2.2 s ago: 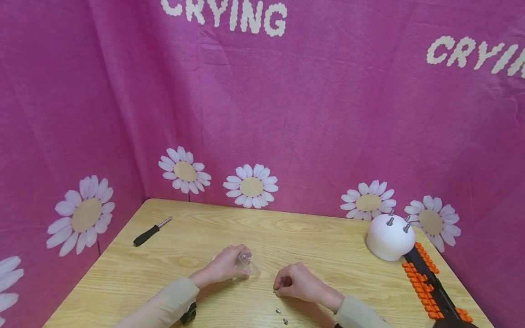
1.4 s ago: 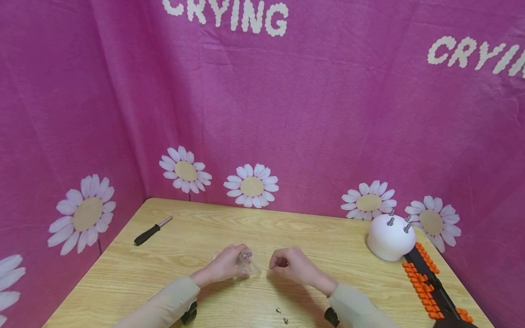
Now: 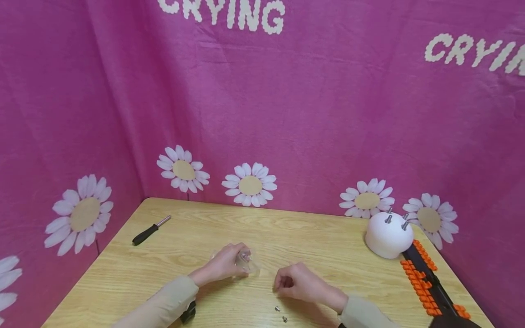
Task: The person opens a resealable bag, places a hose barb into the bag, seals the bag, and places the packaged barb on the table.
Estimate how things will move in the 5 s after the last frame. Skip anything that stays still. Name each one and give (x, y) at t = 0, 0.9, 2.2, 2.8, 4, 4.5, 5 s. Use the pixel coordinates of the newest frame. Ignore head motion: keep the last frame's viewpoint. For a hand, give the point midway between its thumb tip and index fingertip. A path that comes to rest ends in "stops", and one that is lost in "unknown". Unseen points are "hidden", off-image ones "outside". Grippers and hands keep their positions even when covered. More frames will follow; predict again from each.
small metal hose barb: (277, 309) (275, 309) (261, 264) hidden hidden hidden hidden
right hand: (279, 286) (276, 300) (266, 260) (283, 294) (306, 326) (307, 324) (295, 291)

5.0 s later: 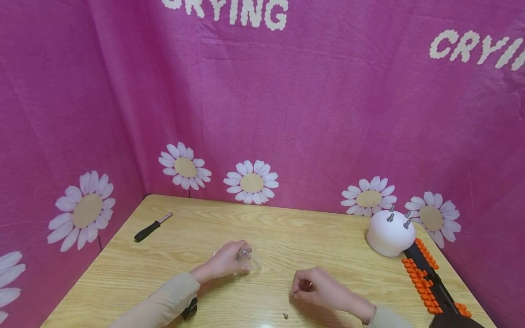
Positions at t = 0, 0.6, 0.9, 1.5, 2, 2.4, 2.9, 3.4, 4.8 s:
small metal hose barb: (285, 316) (285, 316) (285, 316) (285, 316) (285, 316) (285, 314) (278, 291) (262, 259) hidden
small metal hose barb: (294, 294) (259, 257) (256, 256) hidden hidden hidden hidden hidden hidden
right hand: (296, 288) (265, 252) (261, 252) (281, 280) (287, 310) (287, 309) (282, 286) (266, 255) (264, 261)

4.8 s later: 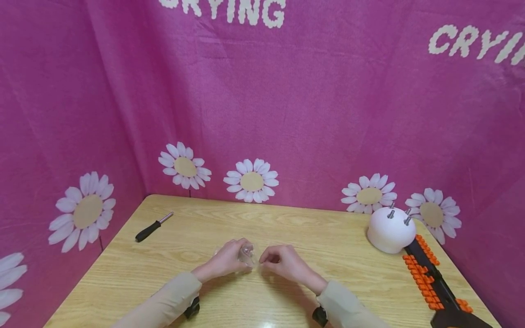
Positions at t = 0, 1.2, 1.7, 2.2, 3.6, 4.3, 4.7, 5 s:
clear resealable plastic bag: (248, 259) (242, 263) (243, 264) (244, 267) (256, 257) (268, 255) stops
left hand: (256, 254) (254, 238) (258, 239) (257, 239) (253, 229) (258, 231) stops
right hand: (265, 260) (270, 251) (271, 251) (270, 254) (280, 235) (290, 236) (285, 236) (282, 235)

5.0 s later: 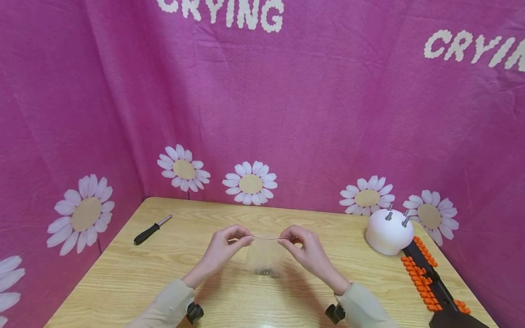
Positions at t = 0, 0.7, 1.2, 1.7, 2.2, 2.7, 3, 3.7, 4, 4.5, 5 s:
clear resealable plastic bag: (264, 257) (264, 257) (262, 258) (264, 259) (263, 258) (263, 257) (261, 256) (260, 256) (259, 255) (255, 256) (250, 261)
left hand: (256, 234) (257, 233) (255, 235) (255, 236) (254, 235) (254, 235) (252, 232) (252, 233) (250, 233) (245, 234) (240, 236)
right hand: (281, 237) (273, 234) (268, 235) (263, 236) (260, 235) (264, 236) (270, 234) (280, 236) (279, 235) (276, 237) (270, 240)

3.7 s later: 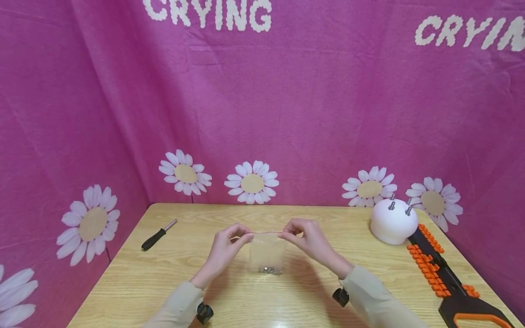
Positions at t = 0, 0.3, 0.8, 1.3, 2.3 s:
clear resealable plastic bag: (266, 253) (265, 252) (261, 254) (256, 259) (248, 260)
left hand: (256, 232) (255, 232) (250, 233) (244, 235) (240, 230)
right hand: (284, 233) (283, 231) (280, 234) (275, 237) (267, 230)

